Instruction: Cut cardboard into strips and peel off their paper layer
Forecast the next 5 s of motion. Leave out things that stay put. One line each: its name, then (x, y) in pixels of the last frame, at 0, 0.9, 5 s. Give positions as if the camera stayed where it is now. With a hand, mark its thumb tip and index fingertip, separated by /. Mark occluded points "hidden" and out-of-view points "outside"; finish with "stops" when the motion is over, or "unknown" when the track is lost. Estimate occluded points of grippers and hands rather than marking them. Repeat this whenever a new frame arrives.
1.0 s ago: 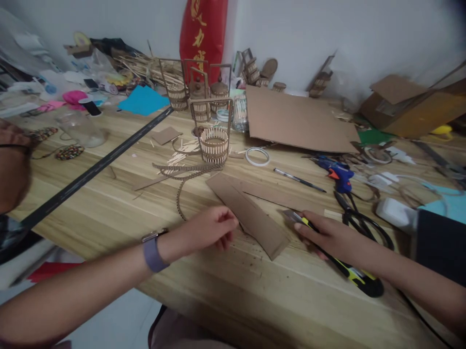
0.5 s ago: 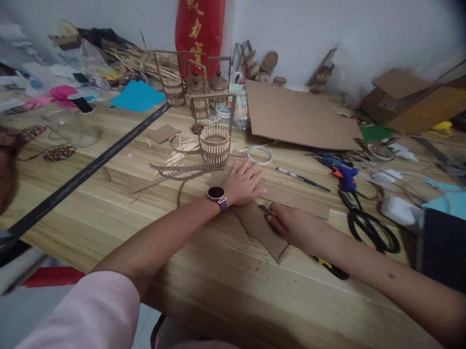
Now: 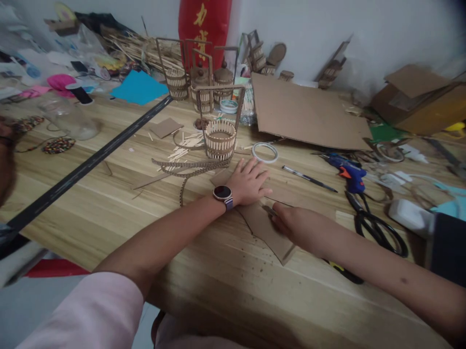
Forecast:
yellow and black utility knife: (320, 255) (264, 227) (341, 256)
wide cardboard piece with uneven edge: (259, 221) (255, 236) (257, 240)
left hand: (270, 191)/(267, 172) (259, 201)/(259, 185) (265, 214)/(265, 193)
right hand: (274, 218)/(274, 222) (271, 229)/(269, 232) (325, 255)/(329, 259)

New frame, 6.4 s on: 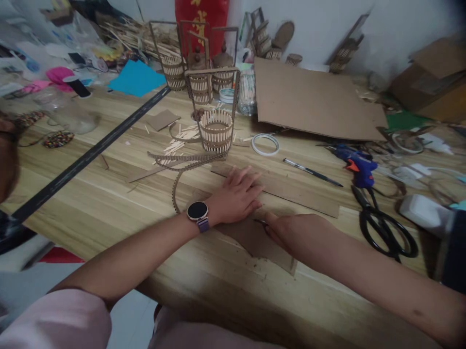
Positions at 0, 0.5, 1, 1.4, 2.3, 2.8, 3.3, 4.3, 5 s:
yellow and black utility knife: (264, 223) (291, 237) (322, 253) (345, 257) (258, 225) (237, 214) (235, 215) (242, 219) (266, 229)
wide cardboard piece with uneven edge: (251, 236) (252, 235) (252, 234) (249, 230) (285, 260) (285, 261) (284, 261) (284, 264) (282, 258)
left hand: (260, 204)/(262, 188) (259, 205)/(261, 189) (260, 204)/(261, 188) (219, 230)/(231, 202) (237, 254)/(246, 244) (233, 243)/(243, 229) (233, 244)/(242, 231) (230, 246)/(238, 227) (230, 245)/(236, 228)

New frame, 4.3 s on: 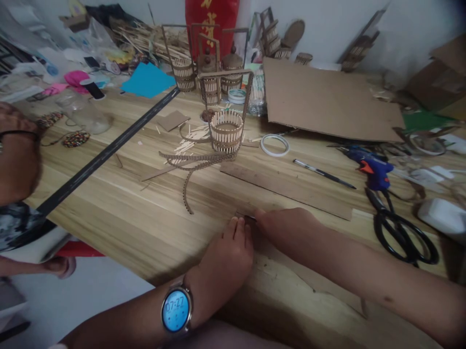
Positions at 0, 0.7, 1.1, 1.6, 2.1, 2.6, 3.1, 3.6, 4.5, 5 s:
yellow and black utility knife: (251, 219) (276, 230) (301, 230) (338, 230) (385, 230) (332, 204) (332, 204) (332, 204) (323, 201) (370, 215)
wide cardboard piece with uneven edge: (295, 266) (293, 260) (293, 258) (294, 257) (297, 258) (299, 256) (300, 239) (279, 244) (287, 247) (289, 247)
left hand: (239, 246)/(247, 228) (239, 245)/(245, 229) (238, 244)/(246, 229) (236, 243)/(244, 229) (236, 243)/(244, 229) (262, 250)/(263, 224) (257, 231)/(251, 241) (253, 243)/(246, 246) (260, 249)/(285, 259) (260, 250)/(284, 258)
right hand: (273, 222)/(262, 224) (303, 236)/(282, 236) unknown

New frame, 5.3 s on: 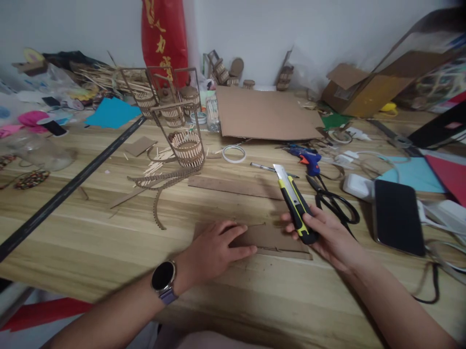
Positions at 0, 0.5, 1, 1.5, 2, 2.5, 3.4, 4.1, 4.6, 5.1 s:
yellow and black utility knife: (295, 205) (296, 206) (306, 208) (304, 218) (301, 226) (301, 231) (300, 232) (295, 232) (294, 224) (293, 223)
wide cardboard piece with uneven edge: (256, 238) (255, 239) (246, 224) (230, 214) (228, 214) (229, 215) (234, 221) (235, 222) (229, 251) (229, 251)
left hand: (234, 248)/(254, 249) (234, 250)/(255, 251) (217, 237)/(241, 233) (201, 226)/(229, 222) (200, 226)/(227, 223) (203, 229)/(230, 224) (217, 244)/(239, 233) (225, 246)/(243, 233) (254, 243)/(270, 204) (255, 240)/(269, 203)
right hand: (300, 212)/(291, 208) (302, 212)/(298, 220) (312, 212)/(300, 214) (307, 230)/(295, 210) (310, 235)/(296, 214) (307, 240)/(296, 218) (307, 242)/(297, 221) (302, 241)/(294, 221) (298, 229)/(288, 212) (301, 233)/(289, 216)

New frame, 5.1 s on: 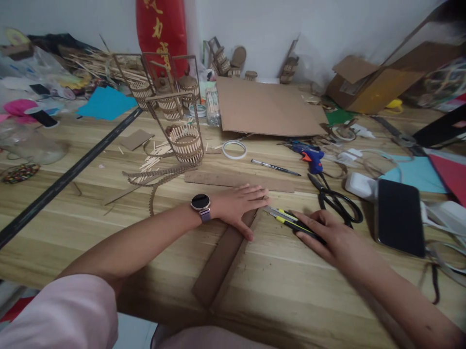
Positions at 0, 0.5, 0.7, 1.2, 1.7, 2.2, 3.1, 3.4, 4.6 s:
yellow and black utility knife: (294, 223) (294, 232) (294, 232) (291, 239) (286, 241) (287, 249) (276, 235) (275, 221) (268, 236)
wide cardboard piece with uneven edge: (228, 249) (229, 249) (229, 249) (229, 249) (227, 248) (230, 247) (226, 233) (227, 221) (227, 221)
left hand: (255, 239)/(270, 201) (253, 239)/(270, 204) (253, 238)/(270, 203) (254, 239)/(270, 202) (260, 233)/(270, 203) (261, 215)/(271, 205) (268, 195)/(268, 196) (259, 223)/(267, 201) (247, 210)/(257, 196)
right hand: (302, 233)/(290, 215) (302, 240)/(291, 220) (302, 242)/(291, 222) (300, 247)/(290, 226) (298, 251)/(289, 229) (297, 259)/(287, 235) (285, 245)/(276, 224) (281, 228)/(272, 211) (279, 248)/(270, 227)

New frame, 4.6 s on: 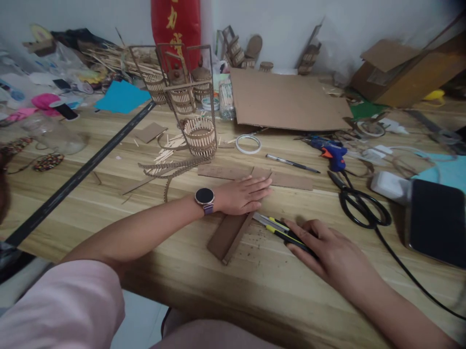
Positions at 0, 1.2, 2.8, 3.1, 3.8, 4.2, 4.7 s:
yellow and black utility knife: (285, 234) (265, 277) (337, 219) stops
wide cardboard piece with uneven edge: (239, 216) (237, 217) (254, 195) stops
thin straight cardboard strip: hidden hidden (264, 191) (247, 181) (244, 190) (245, 187) (249, 191)
left hand: (260, 206)/(271, 192) (260, 207)/(271, 191) (279, 215)/(259, 213) (270, 207)/(260, 200) (269, 210)/(258, 204) (274, 214)/(260, 208) (274, 216)/(260, 212)
right hand: (295, 246)/(285, 225) (284, 290)/(270, 258) (307, 270)/(301, 258) (271, 237)/(265, 241) (279, 237)/(273, 240) (277, 240)/(271, 242) (278, 242)/(274, 249)

